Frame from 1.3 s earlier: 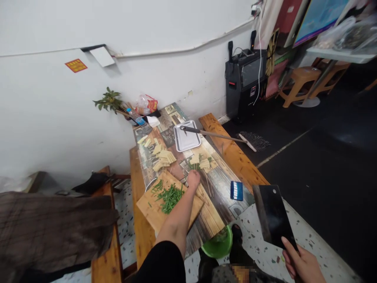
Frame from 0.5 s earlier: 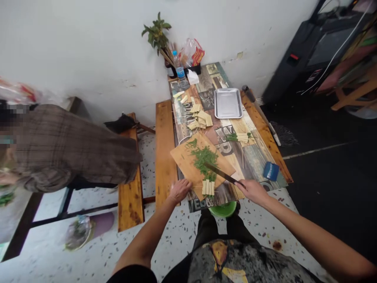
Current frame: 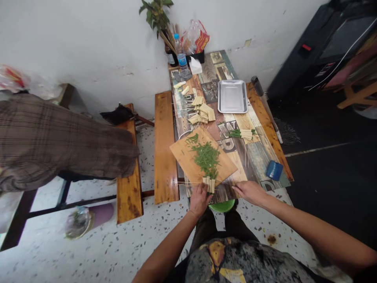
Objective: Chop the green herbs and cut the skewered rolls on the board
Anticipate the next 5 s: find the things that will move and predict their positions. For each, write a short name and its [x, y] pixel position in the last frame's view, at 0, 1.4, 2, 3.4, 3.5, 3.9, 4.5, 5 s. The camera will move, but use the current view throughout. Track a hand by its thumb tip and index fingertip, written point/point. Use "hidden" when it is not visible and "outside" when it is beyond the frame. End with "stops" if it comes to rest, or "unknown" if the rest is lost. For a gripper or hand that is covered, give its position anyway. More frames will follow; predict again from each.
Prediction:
dark cleaver: [220, 182] [217, 180] [207, 174] [212, 172] [211, 173] [207, 179] [207, 177] [209, 155]
skewered tofu skin herb rolls: [209, 184] [209, 185] [209, 185] [200, 181] [200, 181] [197, 182] [200, 182] [202, 181]
right hand: [233, 187]/[239, 191] [231, 183]/[238, 186] [217, 174]/[223, 176] [229, 183]/[232, 189] [227, 183]/[231, 188] [221, 185]/[227, 187] [218, 180]/[225, 184] [225, 167]/[228, 173]

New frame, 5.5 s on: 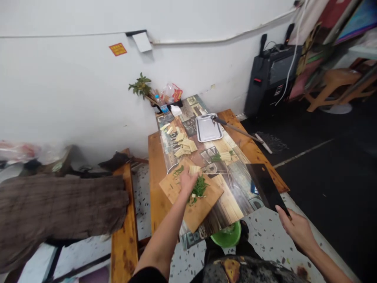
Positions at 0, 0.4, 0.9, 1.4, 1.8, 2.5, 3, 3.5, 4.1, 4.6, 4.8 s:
dark cleaver: [265, 187] [280, 205] [288, 203] [247, 187] [200, 206] [197, 209] [189, 198] [196, 191] [196, 201] stops
skewered tofu skin herb rolls: [194, 169] [201, 152] stops
skewered tofu skin herb rolls: [225, 156] [225, 156] [228, 156] [198, 206] [196, 216] [197, 216] [196, 217] [197, 214] stops
left hand: [197, 172]/[190, 166] [200, 154]/[201, 146] [228, 160]/[226, 155] [201, 208]/[195, 202] [199, 217]/[192, 216] [198, 219]/[192, 216] [198, 220]/[191, 215] [195, 216]/[200, 207] [198, 223]/[201, 215] stops
right hand: [276, 208]/[281, 220] [293, 227]/[295, 238] [305, 227]/[304, 238] [264, 204]/[266, 213] [213, 208]/[219, 210] [213, 209]/[220, 210] [202, 199]/[208, 200] [211, 195]/[217, 198] [203, 199]/[210, 197] [205, 199]/[213, 199] [206, 199]/[213, 199]

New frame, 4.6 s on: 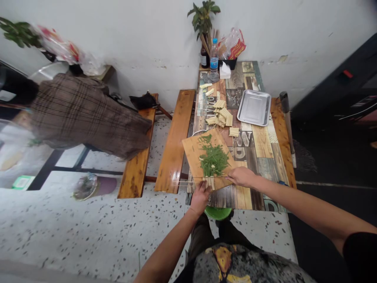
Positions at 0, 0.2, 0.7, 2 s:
dark cleaver: [216, 177] [215, 176] [207, 178] [251, 163]
skewered tofu skin herb rolls: [209, 183] [209, 183] [207, 184] [224, 187]
right hand: [226, 178]/[232, 181] [226, 178]/[232, 181] [219, 180]/[224, 182] [248, 182]/[254, 173]

